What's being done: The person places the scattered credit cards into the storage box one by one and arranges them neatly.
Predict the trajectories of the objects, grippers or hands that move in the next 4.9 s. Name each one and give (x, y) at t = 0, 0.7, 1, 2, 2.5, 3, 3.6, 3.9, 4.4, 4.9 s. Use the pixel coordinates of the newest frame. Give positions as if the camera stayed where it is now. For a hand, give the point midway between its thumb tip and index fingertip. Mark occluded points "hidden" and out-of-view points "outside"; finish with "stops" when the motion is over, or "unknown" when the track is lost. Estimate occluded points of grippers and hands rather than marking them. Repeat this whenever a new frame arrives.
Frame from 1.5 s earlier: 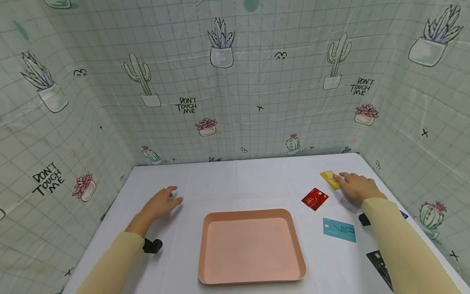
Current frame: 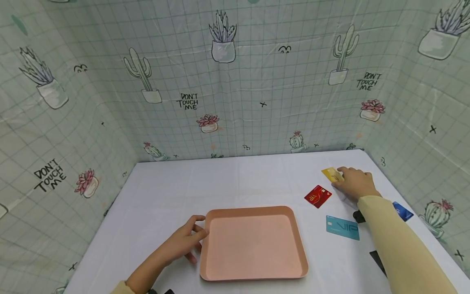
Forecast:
yellow credit card: (333, 175) (328, 175) (328, 176) (328, 176) (325, 174) (321, 174) (314, 175) (309, 175) (296, 177) (286, 181)
right hand: (336, 177) (335, 180) (335, 181) (336, 180) (332, 179) (328, 179) (320, 178) (315, 179) (302, 179) (292, 182)

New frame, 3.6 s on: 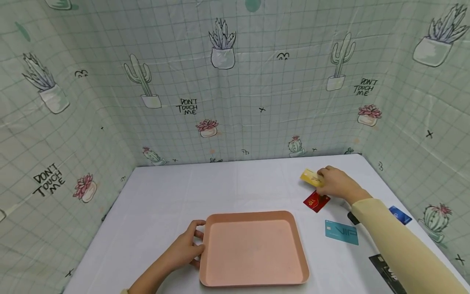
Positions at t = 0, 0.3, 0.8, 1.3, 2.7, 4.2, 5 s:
yellow credit card: (312, 179) (308, 179) (295, 181) (285, 185) (263, 203) (247, 227) (242, 236)
right hand: (319, 182) (314, 183) (300, 183) (291, 186) (270, 203) (254, 226) (250, 235)

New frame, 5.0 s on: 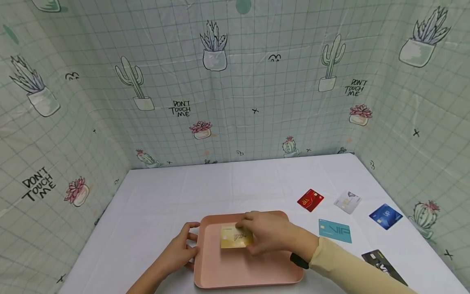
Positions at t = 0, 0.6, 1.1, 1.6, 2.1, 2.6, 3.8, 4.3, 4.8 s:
yellow credit card: (236, 237) (229, 251) (226, 260) (224, 270) (223, 276) stops
right hand: (244, 235) (237, 248) (234, 258) (231, 268) (230, 273) (227, 273) (232, 271) (239, 259) (253, 250)

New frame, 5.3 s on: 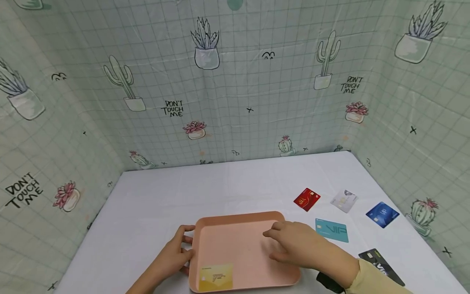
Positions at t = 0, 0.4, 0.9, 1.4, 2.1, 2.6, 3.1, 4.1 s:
right hand: (269, 247) (280, 238) (299, 225) (311, 219) (330, 213) (350, 208) (360, 207) (377, 208)

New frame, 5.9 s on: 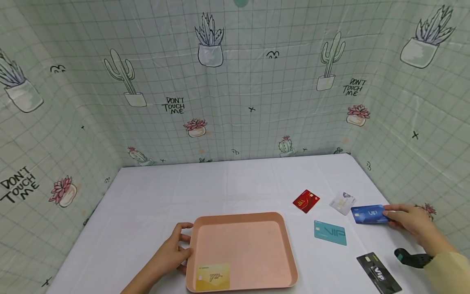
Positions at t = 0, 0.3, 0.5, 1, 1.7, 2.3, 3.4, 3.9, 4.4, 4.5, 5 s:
dark blue VIP card: hidden hidden hidden (352, 202) (331, 198) (307, 203) (271, 223) (261, 230) (257, 234) (255, 236) (246, 239)

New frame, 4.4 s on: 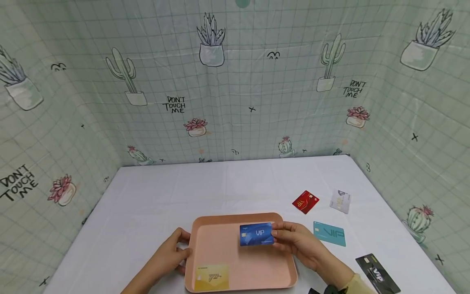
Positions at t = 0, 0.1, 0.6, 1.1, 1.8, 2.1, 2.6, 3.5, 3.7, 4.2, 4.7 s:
dark blue VIP card: (257, 234) (255, 236) (246, 239) (240, 249) (230, 252) (228, 253) (225, 253) (212, 251) stops
right hand: (271, 228) (269, 229) (261, 233) (254, 243) (243, 246) (242, 247) (240, 247) (230, 251) (228, 253) stops

